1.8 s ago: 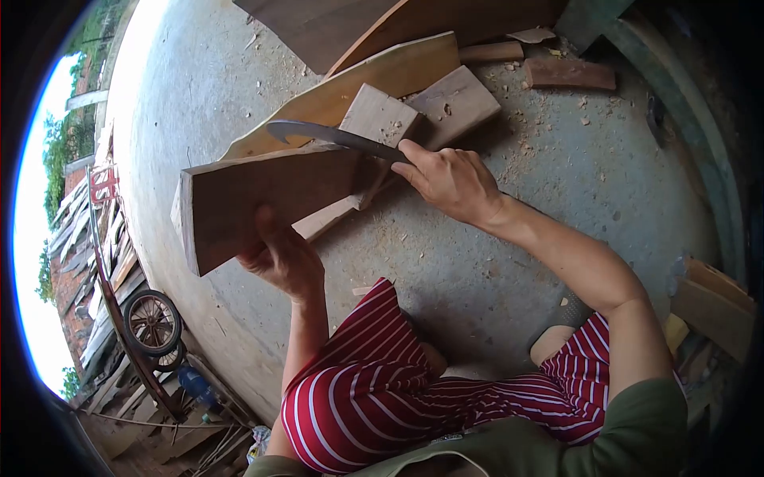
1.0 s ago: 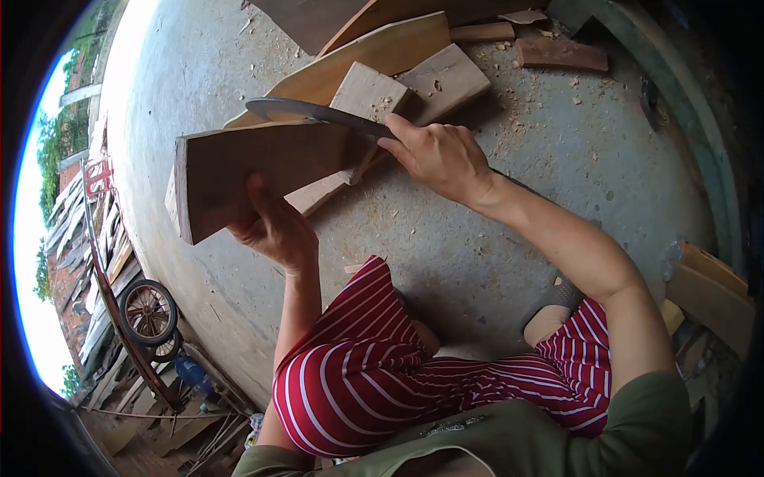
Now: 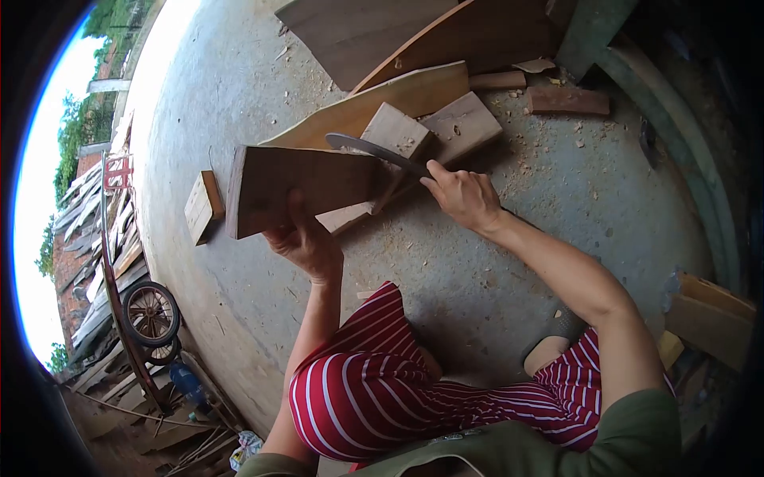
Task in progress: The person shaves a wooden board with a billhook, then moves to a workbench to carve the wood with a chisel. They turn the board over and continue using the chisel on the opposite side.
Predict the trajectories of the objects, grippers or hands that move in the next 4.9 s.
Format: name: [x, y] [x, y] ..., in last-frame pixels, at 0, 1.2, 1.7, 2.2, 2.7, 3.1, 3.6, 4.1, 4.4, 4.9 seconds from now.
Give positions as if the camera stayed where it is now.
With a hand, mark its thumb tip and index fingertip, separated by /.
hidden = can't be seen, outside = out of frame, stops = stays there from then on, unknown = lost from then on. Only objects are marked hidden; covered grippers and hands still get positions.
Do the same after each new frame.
rectangular wooden board: [307, 182] [308, 165] [294, 171] [337, 168] [344, 102] [216, 106] hidden [159, 448] hidden hidden
long-handled curved billhook: [413, 168] [417, 158] [426, 164] [535, 127] [553, 129] [544, 135] hidden hidden [647, 152] hidden
left hand: [293, 195]/[269, 187] [318, 174]/[315, 162] [295, 180]/[287, 164] [279, 137]/[310, 116] [290, 76]/[316, 77] [162, 83]/[210, 92] unknown
right hand: [426, 173]/[437, 163] [437, 179]/[445, 165] [439, 180]/[447, 165] [571, 149]/[550, 117] [580, 141]/[564, 103] [565, 168]/[562, 118] unknown

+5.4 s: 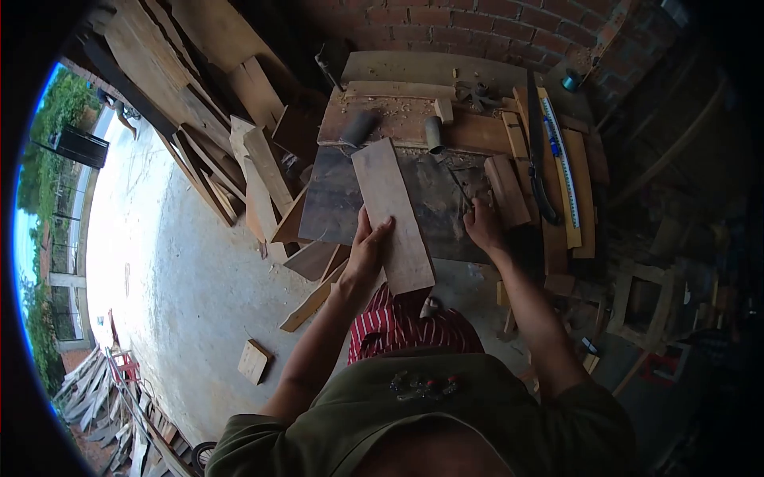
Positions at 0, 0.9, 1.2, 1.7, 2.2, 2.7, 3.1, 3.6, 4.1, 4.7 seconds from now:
rectangular wooden board: [393, 216] [402, 186] [401, 190] stops
wide chisel with wooden handle: [468, 202] [411, 183] [407, 198] [430, 227] [417, 222] [411, 218] [405, 196] [407, 182] [406, 154] [404, 169]
left hand: [388, 217]/[382, 200] [377, 226]/[379, 186] [407, 247]/[394, 200] [414, 237]/[389, 203] [413, 238]/[392, 205] stops
right hand: [473, 208]/[472, 195] [397, 194]/[414, 187] [395, 202]/[413, 189] [418, 221]/[421, 209] [418, 231]/[416, 203] [414, 229]/[408, 200] [404, 210]/[399, 176] [406, 191]/[400, 160] [402, 164]/[399, 140] [403, 177]/[396, 149]

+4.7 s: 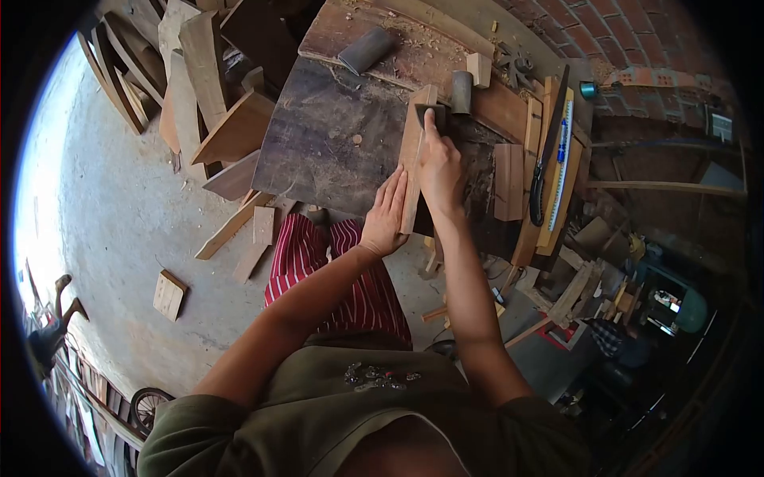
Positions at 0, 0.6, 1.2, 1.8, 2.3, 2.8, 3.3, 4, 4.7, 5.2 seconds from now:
wide chisel with wooden handle: [432, 137] [429, 152] [430, 143] [437, 114] [426, 152] [431, 120] [437, 121] [431, 150] [425, 154] [428, 138]
right hand: [429, 148]/[433, 110] [426, 161]/[431, 127] [430, 150]/[432, 114] [436, 129]/[439, 93] [424, 157]/[431, 119] [429, 125]/[434, 94] [429, 128]/[440, 94] [425, 162]/[438, 122] [420, 161]/[433, 121] [423, 144]/[432, 110]

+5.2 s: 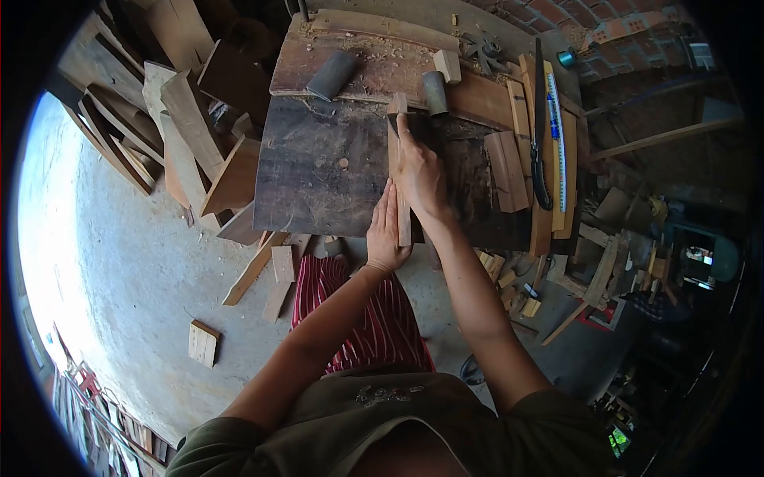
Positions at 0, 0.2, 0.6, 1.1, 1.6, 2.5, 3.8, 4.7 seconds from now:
wide chisel with wooden handle: [407, 145] [407, 148] [411, 127] [409, 143] [409, 133] [408, 128] [409, 120] [408, 132]
right hand: [405, 153]/[404, 117] [404, 156]/[408, 115] [406, 137]/[409, 102] [406, 149]/[406, 112] [408, 143]/[406, 106] [408, 137]/[405, 102] [410, 124]/[405, 90] [409, 143]/[404, 104]

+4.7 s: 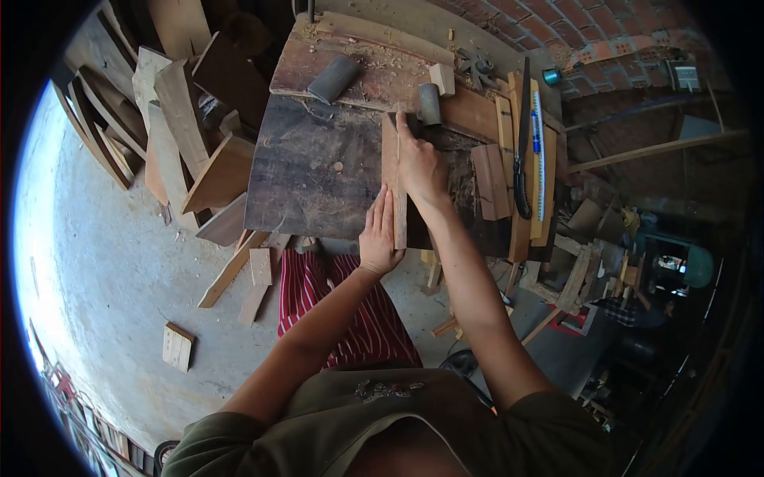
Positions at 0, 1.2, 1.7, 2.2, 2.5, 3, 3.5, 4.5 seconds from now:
wide chisel with wooden handle: [406, 141] [404, 147] [404, 125] [404, 132] [406, 168] [407, 188] [412, 165] [406, 203]
right hand: [406, 150]/[404, 113] [405, 146]/[404, 117] [404, 126]/[403, 96] [407, 141]/[402, 106] [400, 178]/[407, 139] [400, 200]/[410, 159] [402, 174]/[410, 135] [402, 210]/[405, 173]

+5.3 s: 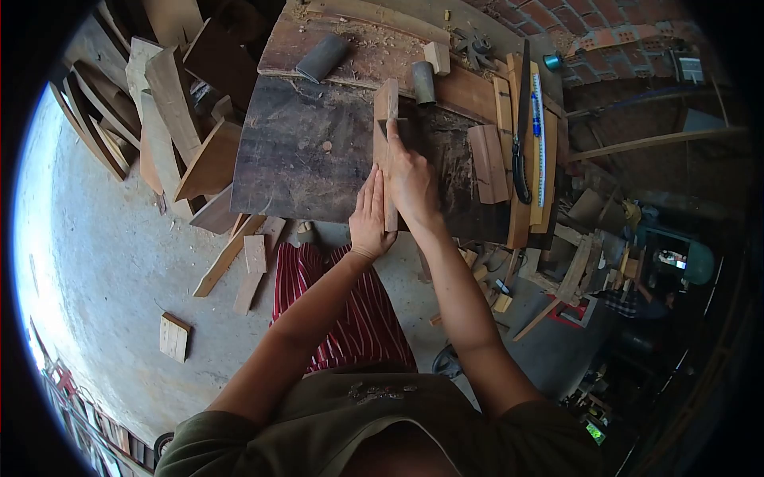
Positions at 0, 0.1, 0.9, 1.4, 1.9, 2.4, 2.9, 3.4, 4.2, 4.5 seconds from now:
wide chisel with wooden handle: [396, 151] [398, 135] [395, 166] [397, 138] [395, 158] [397, 157] [395, 159] [395, 134] [393, 157] [394, 145]
right hand: [394, 161]/[395, 119] [393, 146]/[398, 103] [390, 175]/[395, 134] [389, 148]/[401, 107] [390, 161]/[394, 125] [392, 172]/[396, 125] [390, 169]/[399, 128] [391, 146]/[398, 105] [393, 163]/[395, 124] [397, 152]/[396, 115]

